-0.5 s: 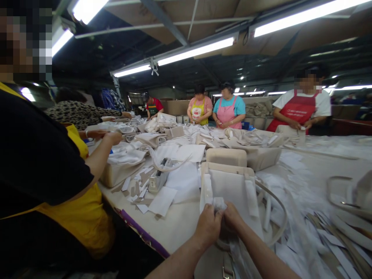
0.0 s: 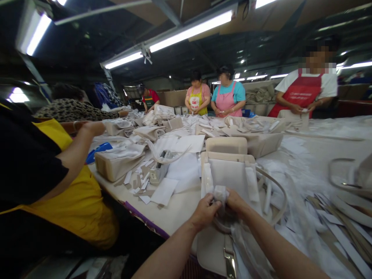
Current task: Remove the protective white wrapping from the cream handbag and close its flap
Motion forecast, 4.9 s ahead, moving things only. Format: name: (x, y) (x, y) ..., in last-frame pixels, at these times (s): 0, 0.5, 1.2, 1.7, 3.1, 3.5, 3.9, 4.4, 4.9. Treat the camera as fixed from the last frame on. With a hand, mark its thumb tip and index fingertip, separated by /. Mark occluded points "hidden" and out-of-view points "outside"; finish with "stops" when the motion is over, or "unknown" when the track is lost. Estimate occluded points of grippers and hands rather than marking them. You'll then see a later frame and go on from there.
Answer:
cream handbag: (228, 206) (230, 206) (228, 207) (229, 205) (225, 211) (224, 214) (219, 207) stops
bag strap in white wrapping: (230, 223) (232, 228) (229, 221) (230, 222) (231, 236) (234, 239) (240, 251) (231, 253) (232, 255)
left hand: (220, 202)/(221, 203) (221, 196)/(220, 201) (219, 189)/(222, 190) (221, 190)/(221, 194) (219, 193)/(219, 189) (218, 190)/(218, 189) (209, 185)/(210, 184) stops
right hand: (219, 195)/(216, 197) (221, 194)/(218, 192) (225, 190)/(222, 191) (211, 179)/(213, 180) (217, 199)/(216, 204) (221, 203)/(221, 203) (342, 224)/(333, 227) unknown

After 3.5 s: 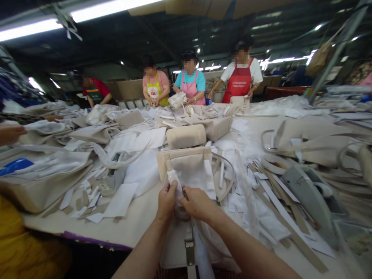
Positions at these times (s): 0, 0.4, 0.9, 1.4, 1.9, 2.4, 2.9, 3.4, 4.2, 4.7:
cream handbag: (186, 203) (182, 197) (186, 197) (184, 197) (185, 197) (185, 197) (183, 196) stops
bag strap in white wrapping: (195, 223) (201, 231) (196, 236) (197, 237) (197, 237) (193, 232) (189, 225) (186, 220) stops
beige and white cardboard strip: hidden (285, 222) (285, 222) (285, 222) (285, 219) (231, 172) (185, 179) (181, 179) (176, 180) (171, 180)
left hand: (178, 182)/(179, 181) (169, 179)/(171, 177) (169, 177)/(170, 176) (169, 178)/(170, 176) (170, 178)/(170, 177) (169, 180)/(171, 179) (168, 183)/(171, 181) (168, 183)/(171, 182) (168, 183)/(168, 182) (168, 183)/(168, 184)
right hand: (180, 195)/(182, 194) (265, 181)/(261, 185) unknown

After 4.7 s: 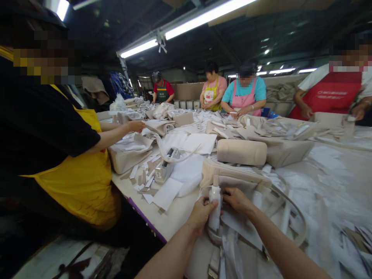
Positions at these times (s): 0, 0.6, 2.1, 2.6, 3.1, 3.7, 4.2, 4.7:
bag strap in white wrapping: (230, 254) (231, 253) (230, 253) (230, 252) (232, 254) (230, 243) (232, 248) (230, 245)
beige and white cardboard strip: (221, 198) (222, 199) (211, 205) (203, 199) (201, 199) (210, 200) (223, 203) (225, 197)
left hand: (218, 201)/(214, 199) (219, 202)/(217, 200) (223, 214)/(220, 207) (225, 214)/(222, 204) (221, 204)/(221, 202) (222, 202)/(224, 204) (225, 208)/(227, 204) (225, 202)/(225, 205)
right hand: (222, 196)/(222, 201) (229, 200)/(225, 201) (219, 201)/(223, 204) (221, 204)/(214, 197) (217, 197)/(215, 197) (220, 200)/(219, 204) (231, 204)/(218, 200) (233, 200)/(223, 194)

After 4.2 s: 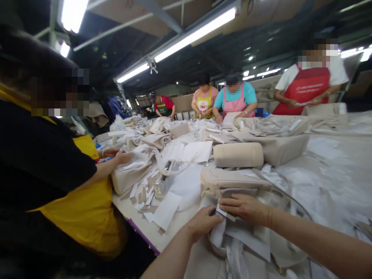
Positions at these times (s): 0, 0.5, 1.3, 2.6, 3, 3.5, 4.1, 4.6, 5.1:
cream handbag: (235, 223) (235, 226) (233, 229) (234, 232) (232, 233) (233, 226) (233, 226) (233, 224) (235, 240)
bag strap in white wrapping: (235, 260) (234, 257) (232, 261) outside outside outside outside outside outside
beige and white cardboard strip: (220, 210) (219, 204) (216, 204) (214, 200) (215, 200) (215, 198) (215, 198) (215, 197) (216, 201)
left hand: (224, 216)/(227, 211) (224, 209)/(225, 212) (220, 209)/(221, 210) (219, 207)/(216, 208) (220, 208)/(217, 208) (219, 208)/(217, 207) (219, 209)/(217, 209) stops
right hand: (231, 211)/(218, 207) (232, 206)/(221, 201) (223, 207)/(225, 214) unknown

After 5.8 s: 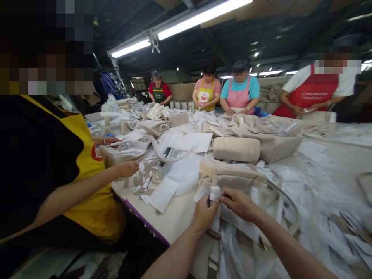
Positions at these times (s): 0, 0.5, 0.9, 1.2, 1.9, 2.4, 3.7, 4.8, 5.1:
cream handbag: (230, 217) (231, 214) (231, 217) (230, 217) (231, 218) (229, 215) (235, 230) stops
bag strap in white wrapping: (231, 252) (232, 251) (231, 252) (230, 249) (232, 254) (233, 257) outside (316, 212) (330, 212)
left hand: (218, 199)/(218, 197) (217, 196)/(219, 199) (217, 194)/(218, 200) (216, 192)/(218, 198) (214, 191)/(216, 199) (207, 188)/(209, 190) (243, 261)/(243, 269) (246, 242)/(269, 249) (266, 274)/outside
right hand: (220, 197)/(222, 203) (219, 195)/(220, 198) (226, 199)/(220, 192) (222, 198)/(215, 184) (220, 194)/(215, 181) (213, 196)/(204, 189) outside/(293, 266) outside outside

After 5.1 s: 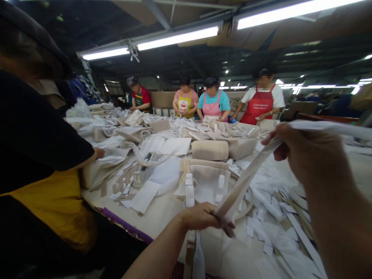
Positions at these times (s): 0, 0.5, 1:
bag strap in white wrapping: (247, 177) (197, 209) (197, 212)
left hand: (223, 230)/(236, 233) (188, 191)/(195, 193) (195, 188)/(198, 193)
right hand: (277, 126)/(273, 137) (188, 232)/(193, 247) (219, 199)/(218, 188)

